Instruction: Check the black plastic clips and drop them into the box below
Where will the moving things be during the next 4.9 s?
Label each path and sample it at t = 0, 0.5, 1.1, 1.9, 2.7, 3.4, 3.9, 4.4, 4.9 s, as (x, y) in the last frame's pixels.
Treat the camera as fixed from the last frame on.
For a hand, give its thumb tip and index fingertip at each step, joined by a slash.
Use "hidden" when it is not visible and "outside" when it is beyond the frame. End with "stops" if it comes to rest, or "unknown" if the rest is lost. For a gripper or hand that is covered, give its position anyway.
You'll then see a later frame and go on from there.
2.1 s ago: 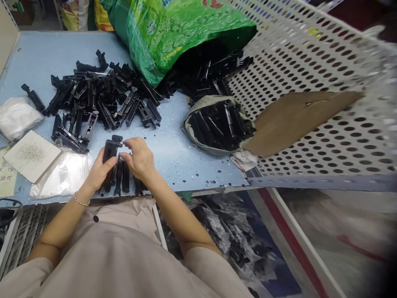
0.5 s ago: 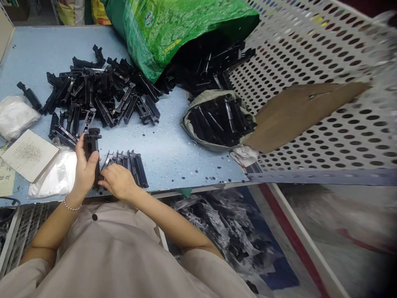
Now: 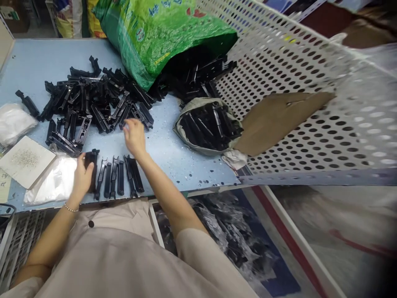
black plastic clip: (91, 170) (103, 176) hidden hidden hidden hidden hidden hidden hidden
black plastic clip: hidden (139, 115) (109, 160) (104, 165) (88, 164) (102, 165) (72, 170) (75, 166) (80, 165)
left hand: (92, 162)/(86, 152) (106, 158)/(104, 146) (113, 167)/(101, 145) (106, 169)/(100, 148) (91, 161)/(89, 151) (94, 171)/(93, 163) (63, 176)/(63, 178) (57, 177)/(57, 178) (64, 177)/(62, 178)
right hand: (124, 129)/(122, 125) (150, 124)/(145, 120) (116, 143)/(117, 156) (113, 154)/(109, 162) (96, 187)/(97, 185) (106, 185)/(105, 174) (78, 183)/(76, 180) (80, 175)/(80, 177) (85, 175)/(82, 173)

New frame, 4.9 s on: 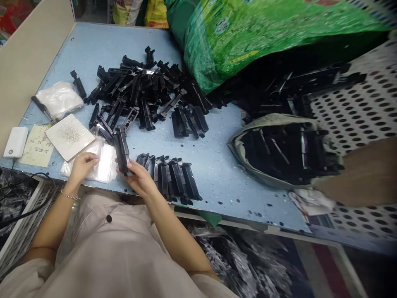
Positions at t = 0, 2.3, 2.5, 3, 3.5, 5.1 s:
pair of black plastic clips: (145, 166) (145, 166) (145, 166) (141, 176) (123, 180) hidden
left hand: (99, 158)/(97, 160) (103, 164)/(100, 165) (105, 164)/(101, 166) (95, 164)/(102, 158) (103, 169)/(110, 155) (104, 161)/(101, 163)
right hand: (126, 163)/(121, 160) (255, 214)/(245, 198) (153, 165)/(152, 161) (142, 163)/(136, 164) (123, 180)/(119, 172) unknown

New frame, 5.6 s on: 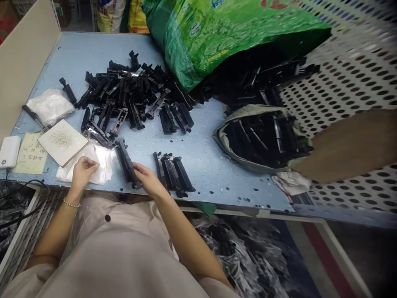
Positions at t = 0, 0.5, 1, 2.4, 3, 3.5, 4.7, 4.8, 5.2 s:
pair of black plastic clips: (126, 162) (121, 155) (125, 158) hidden hidden hidden hidden hidden hidden
pair of black plastic clips: (166, 171) (166, 171) (166, 171) (166, 171) (135, 161) (136, 164) hidden hidden hidden
pair of black plastic clips: (181, 175) (181, 175) (181, 175) (181, 175) (181, 175) (181, 175) (181, 175) (181, 175) (168, 166)
left hand: (100, 165)/(93, 164) (91, 167)/(93, 164) (98, 168)/(98, 167) (113, 163)/(111, 165) (105, 168)/(98, 164) (96, 169)/(105, 162) (98, 165)/(97, 167) (96, 163)/(94, 165) (94, 165)/(86, 163)
right hand: (128, 170)/(125, 169) (125, 164)/(126, 166) (123, 166)/(123, 167) (244, 211)/(242, 197) (135, 168)/(130, 163) (137, 172)/(133, 170) unknown

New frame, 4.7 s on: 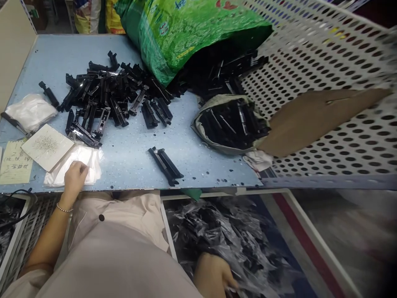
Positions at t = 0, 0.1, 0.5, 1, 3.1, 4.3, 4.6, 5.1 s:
pair of black plastic clips: (166, 166) (166, 166) (153, 160) (104, 159) hidden hidden hidden hidden
pair of black plastic clips: hidden hidden hidden hidden (117, 133) (141, 170) stops
black plastic clip: hidden hidden hidden hidden (134, 120) (129, 122) (121, 147) (119, 149)
left hand: (86, 167)/(86, 169) (84, 165)/(83, 167) (82, 167)/(74, 167) (75, 173)/(82, 168) (110, 126)/(123, 129) (128, 157)/(125, 147) (126, 140)/(123, 131) (119, 142)/(119, 142)

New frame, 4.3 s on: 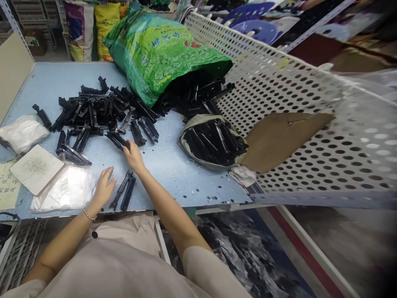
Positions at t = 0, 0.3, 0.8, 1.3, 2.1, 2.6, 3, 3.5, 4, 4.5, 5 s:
black plastic clip: (118, 141) (108, 169) (106, 170) (112, 181) hidden hidden hidden hidden hidden hidden hidden
black plastic clip: (137, 133) (137, 133) (137, 133) (131, 145) (111, 181) (111, 180) (104, 182) (109, 179) (100, 173) stops
black plastic clip: hidden hidden hidden hidden hidden hidden hidden hidden (110, 180) (113, 180) (107, 188)
left hand: (118, 176)/(115, 165) (112, 162)/(110, 152) (107, 163)/(108, 162) (113, 177)/(109, 169) (112, 171)/(118, 175) (119, 182)/(113, 167) (110, 177)/(115, 174) (115, 179)/(110, 159) (105, 171)/(100, 157) (115, 181)/(106, 160) (115, 176)/(120, 178)
right hand: (122, 146)/(123, 141) (125, 161)/(122, 168) (109, 193)/(113, 193) unknown

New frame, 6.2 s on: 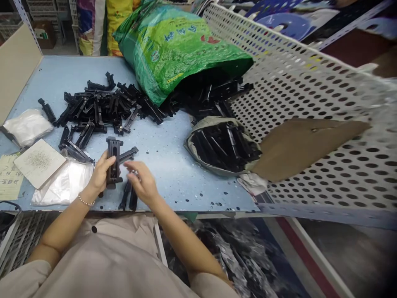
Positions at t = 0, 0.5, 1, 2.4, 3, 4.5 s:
black plastic clip: (113, 161) (117, 172) (117, 174) (116, 173) (156, 180) (152, 170)
left hand: (116, 156)/(117, 152) (120, 168)/(122, 166) (119, 170)/(122, 168) (119, 166)/(124, 164) (123, 186)/(122, 172) (107, 182)/(102, 161)
right hand: (127, 171)/(122, 159) (131, 151)/(129, 165) (124, 189)/(121, 199) (120, 192)/(118, 184) (146, 190)/(160, 176) (112, 174)/(113, 162)

